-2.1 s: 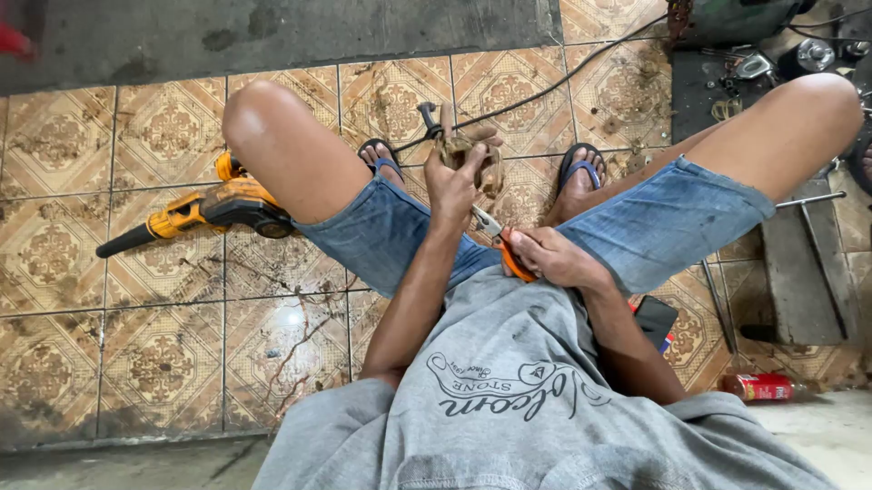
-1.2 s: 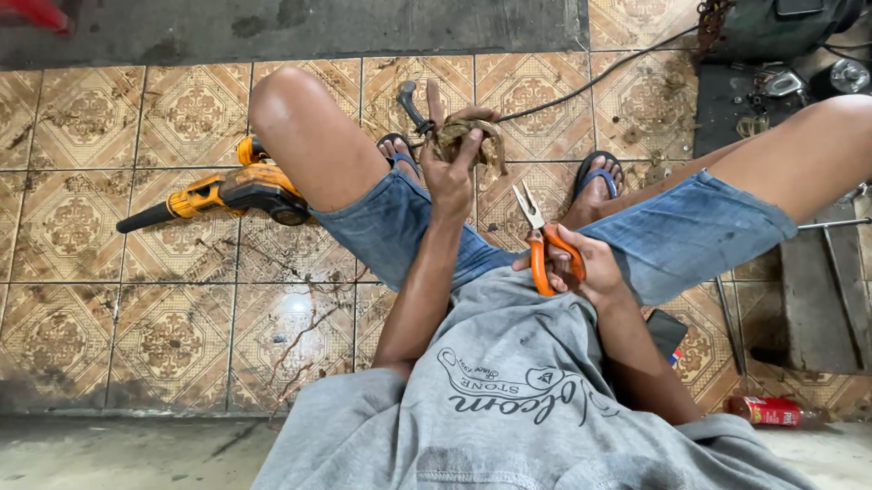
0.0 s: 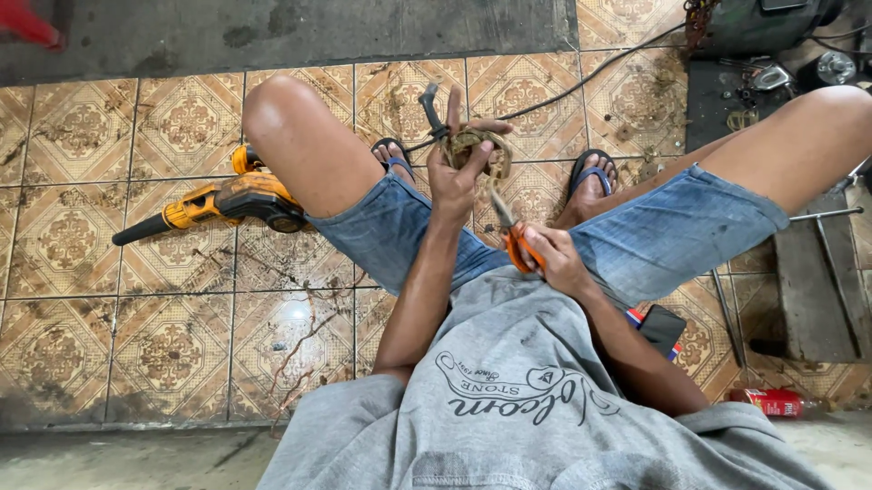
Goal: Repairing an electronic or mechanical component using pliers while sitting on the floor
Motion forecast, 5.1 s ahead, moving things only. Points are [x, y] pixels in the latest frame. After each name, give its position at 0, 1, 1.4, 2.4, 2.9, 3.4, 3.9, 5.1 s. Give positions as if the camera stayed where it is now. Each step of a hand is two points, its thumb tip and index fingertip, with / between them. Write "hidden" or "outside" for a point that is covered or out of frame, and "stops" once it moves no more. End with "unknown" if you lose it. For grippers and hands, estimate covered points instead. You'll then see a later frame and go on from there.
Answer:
orange-handled needle-nose pliers: [514, 234] [529, 232] [518, 235] [517, 242] [568, 189] [523, 208] [550, 194] [521, 228]
tape-wrapped coil assembly with black lead: [470, 147] [447, 146] [462, 148] [428, 145] [429, 144] [422, 147] [425, 141] [447, 152]
left hand: [490, 140]/[480, 101] [457, 132]/[423, 99] [474, 138]/[443, 98] [427, 132]/[391, 97] [418, 132]/[386, 102] [411, 139]/[392, 107] [413, 136]/[408, 111] [436, 139]/[452, 122]
right hand: [527, 230]/[519, 252] [549, 219]/[552, 249] [534, 217]/[553, 247] [524, 222]/[539, 252] [591, 183]/[582, 208] [539, 208]/[521, 206] [569, 203]/[557, 197] [537, 224]/[525, 243]

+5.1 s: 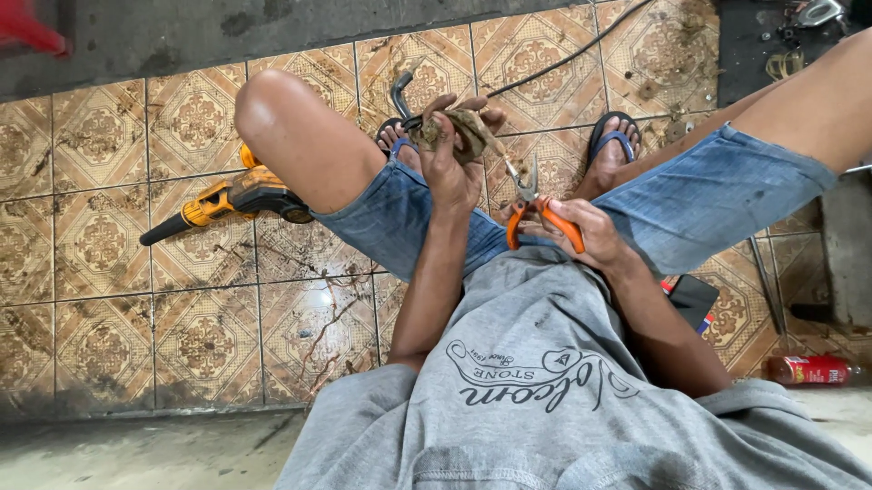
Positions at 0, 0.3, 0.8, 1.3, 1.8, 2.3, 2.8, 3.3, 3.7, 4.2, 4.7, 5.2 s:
orange-handled needle-nose pliers: [531, 207] [529, 218] [529, 219] [532, 215] [540, 215] [563, 198] [533, 204] [532, 203] [534, 200] [532, 197] [540, 193] [567, 178]
tape-wrapped coil assembly with black lead: [447, 132] [443, 143] [441, 152] [446, 156] [447, 155] [444, 159] [434, 158] [436, 154] [439, 153] [445, 156] [474, 134] [496, 142]
left hand: [434, 119]/[450, 99] [419, 127]/[436, 120] [420, 139]/[441, 137] [436, 142]/[454, 145] [449, 145]/[460, 146] [418, 138]/[440, 145] [404, 119]/[432, 129] [409, 121]/[434, 127] [411, 120]/[437, 125] [415, 122]/[446, 131] [457, 108]/[481, 114] [507, 145]/[522, 124]
right hand: [547, 202]/[536, 222] [548, 212]/[546, 240] [541, 209]/[528, 239] [546, 203]/[555, 235] [558, 207]/[572, 247] [582, 194]/[566, 215] [546, 203]/[521, 218] [545, 201]/[518, 211] [547, 198]/[548, 220] [547, 196]/[512, 206] [555, 189]/[525, 201] [558, 197]/[576, 197]

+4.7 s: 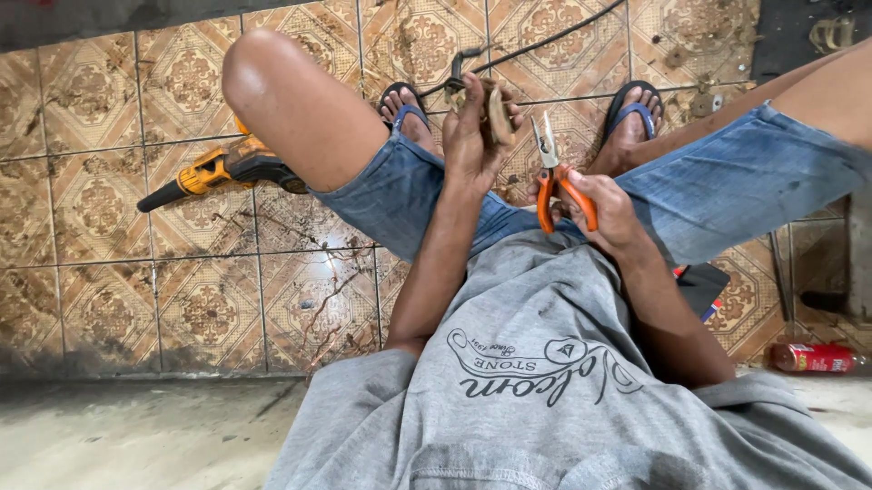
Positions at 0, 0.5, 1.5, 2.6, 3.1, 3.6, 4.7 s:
orange-handled needle-nose pliers: [556, 176] [588, 163] [592, 159] [603, 167] [648, 118] [618, 152] [663, 159]
tape-wrapped coil assembly with black lead: [488, 109] [511, 119] [506, 117] [498, 114] [514, 112] [547, 126] [560, 156]
left hand: [470, 79]/[496, 86] [523, 123]/[541, 98] [522, 113]/[529, 93] [508, 102]/[515, 89] [494, 95]/[497, 90] [535, 119]/[538, 122] [536, 147]/[524, 159]
right hand: [572, 172]/[538, 183] [576, 184]/[596, 184] [582, 180]/[600, 161] [589, 189]/[623, 207] [613, 144]/[617, 149] [578, 154]/[596, 150] [606, 188]/[624, 174]

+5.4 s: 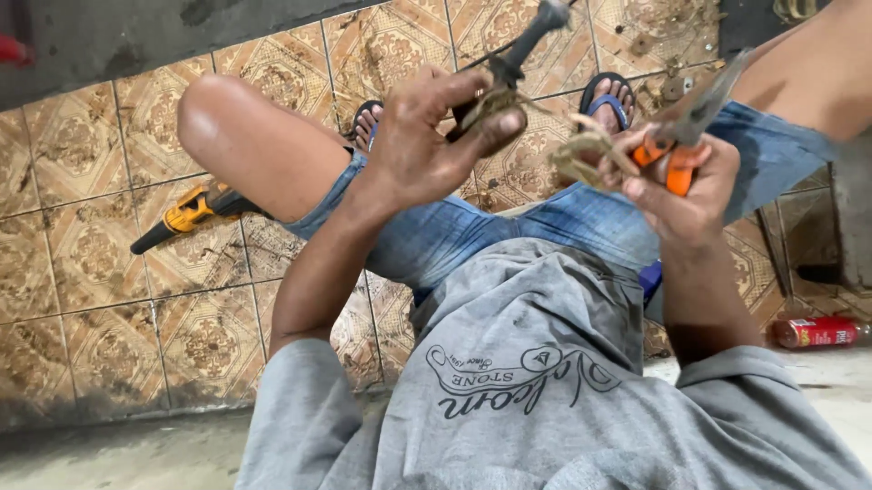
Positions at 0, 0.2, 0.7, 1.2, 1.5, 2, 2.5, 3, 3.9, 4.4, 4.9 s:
orange-handled needle-nose pliers: [676, 139] [684, 115] [633, 90] [686, 93] [722, 101] [711, 109] [610, 114] [633, 104] [587, 121] [542, 88] [585, 73]
tape-wrapped coil assembly with black lead: [501, 106] [507, 73] [496, 95] [520, 94] [529, 83] [506, 58] [465, 45] [448, 45] [422, 53] [394, 58] [407, 46]
left hand: [514, 123]/[501, 115] [525, 69]/[513, 80] [508, 71]/[505, 88] [528, 73]/[530, 79] [537, 60]/[537, 81] [509, 49]/[515, 51] [478, 38]/[462, 42] [464, 33]/[460, 26] [437, 39]/[427, 22] [405, 47]/[393, 41] [413, 41]/[405, 27]
right hand: [625, 179]/[624, 151] [631, 157]/[645, 120] [628, 142]/[602, 82] [641, 106]/[646, 120] [670, 123]/[699, 82] [665, 134]/[683, 102] [583, 140]/[598, 143] [605, 152]/[625, 148] [557, 155]/[559, 111] [523, 135]/[526, 109] [551, 107]/[565, 94]

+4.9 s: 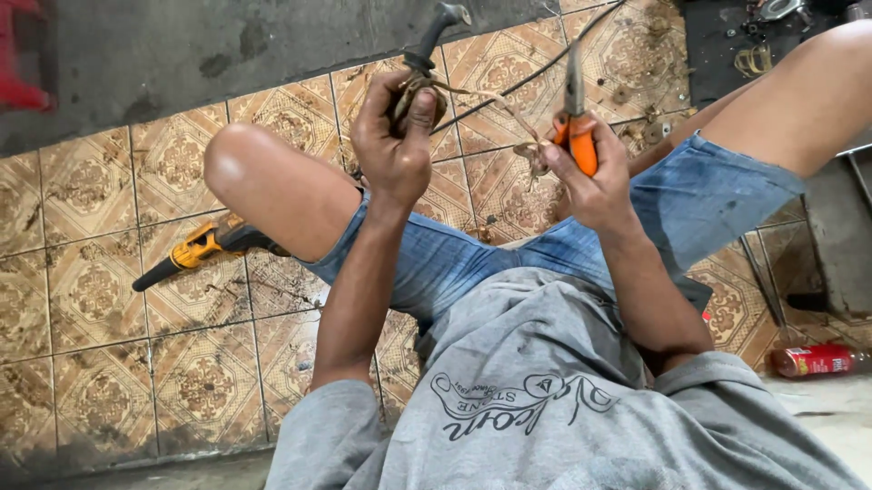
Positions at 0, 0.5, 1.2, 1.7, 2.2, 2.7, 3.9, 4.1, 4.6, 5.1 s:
orange-handled needle-nose pliers: [575, 120] [657, 99] [589, 159] [557, 172] [553, 152] [544, 148] [564, 141] [570, 137] [576, 134] [557, 137]
tape-wrapped coil assembly with black lead: [420, 98] [448, 110] [525, 203] [491, 234] [493, 233] [492, 192] [506, 185] [514, 185] [527, 189] [517, 187]
left hand: [426, 93]/[420, 82] [440, 100]/[444, 88] [427, 210]/[403, 180] [534, 133]/[517, 196] [517, 122]/[535, 140] [406, 92]/[440, 99] [421, 87]/[465, 100] [428, 94]/[463, 109] [448, 108]/[495, 130] [435, 115]/[463, 145]
right hand: [546, 148]/[557, 137] [605, 131]/[620, 102] [562, 187]/[565, 168] [536, 203]/[540, 183] [527, 173]/[532, 164] [518, 177]/[520, 157] [526, 179]/[546, 154] [532, 174]/[550, 152] [551, 170]/[556, 143] [534, 168]/[551, 154]

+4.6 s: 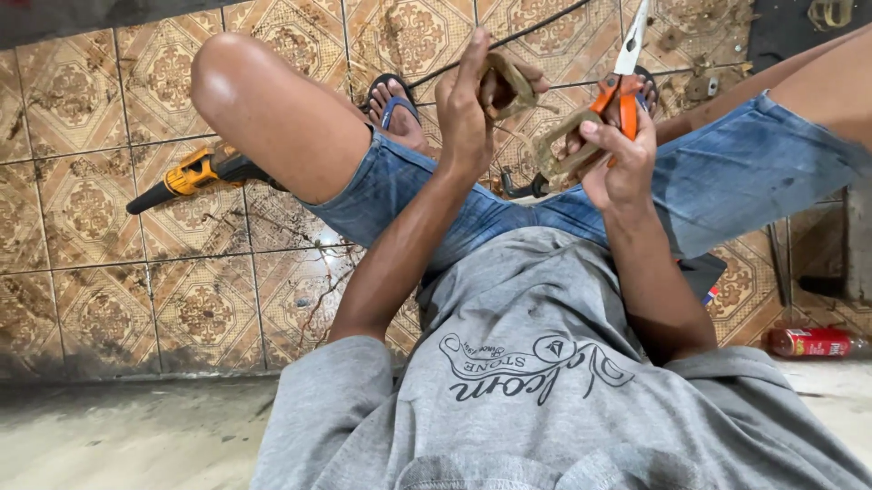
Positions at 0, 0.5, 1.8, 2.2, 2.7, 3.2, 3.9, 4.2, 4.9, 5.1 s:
orange-handled needle-nose pliers: [623, 84] [600, 86] [600, 87] [595, 88] [594, 89] [590, 89] [625, 78] [596, 107] [590, 166] [567, 176]
tape-wrapped coil assembly with black lead: [559, 146] [547, 142] [537, 125] [542, 132] [543, 124] [542, 129] [545, 136] [538, 175] [534, 190] [521, 197]
left hand: [482, 37]/[533, 71] [465, 46]/[493, 86] [426, 46]/[467, 84] [438, 47]/[472, 95] [444, 48]/[483, 80] [443, 43]/[471, 88] [470, 44]/[494, 79] [509, 54]/[531, 84] [515, 60]/[535, 89] [523, 68]/[536, 98]
right hand: [587, 125]/[597, 93] [568, 120]/[589, 105] [585, 110]/[588, 98] [587, 109]/[576, 99] [587, 106]/[569, 99] [590, 107]/[559, 101] [573, 116]/[585, 85] [554, 163]/[556, 130] [558, 164]/[586, 171] [563, 178]/[556, 174]

